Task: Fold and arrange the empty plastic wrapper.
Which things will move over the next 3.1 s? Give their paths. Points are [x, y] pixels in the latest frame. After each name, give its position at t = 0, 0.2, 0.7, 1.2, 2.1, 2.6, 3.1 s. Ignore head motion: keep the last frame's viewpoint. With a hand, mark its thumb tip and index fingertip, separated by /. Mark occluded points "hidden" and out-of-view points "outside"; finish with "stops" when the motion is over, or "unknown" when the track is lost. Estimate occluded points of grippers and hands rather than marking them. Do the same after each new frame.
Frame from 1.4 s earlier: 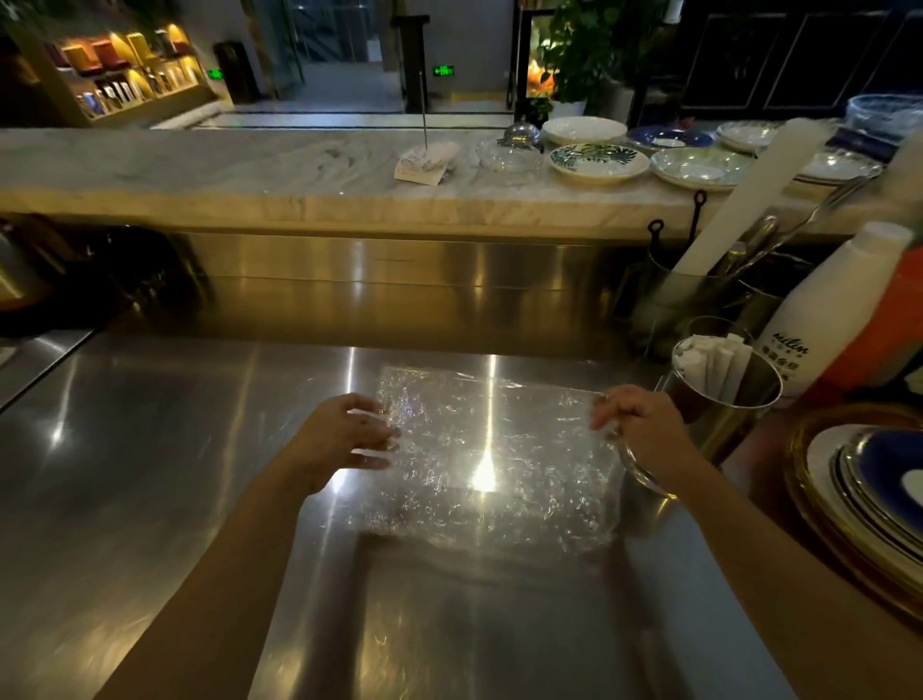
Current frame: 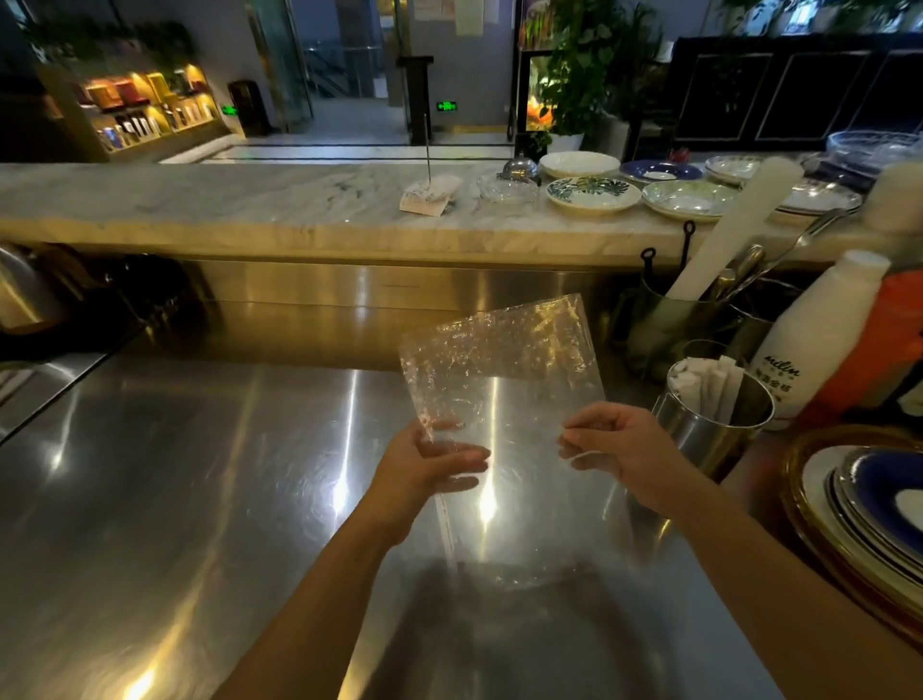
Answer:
clear plastic wrapper: [511, 440] [507, 449] [510, 456] [516, 525] [538, 578] [496, 490] [495, 496]
left hand: [481, 456]/[465, 428] [448, 439]/[450, 439] [458, 455]/[454, 443] [435, 472]/[454, 460] [493, 546]/[503, 533] [458, 490]/[451, 481] [457, 490]/[439, 463]
right hand: [569, 432]/[562, 426] [571, 440]/[562, 437] [572, 442]/[559, 436] [578, 467]/[562, 459] [553, 462]/[522, 457] [556, 444]/[555, 424] [523, 476]/[544, 443]

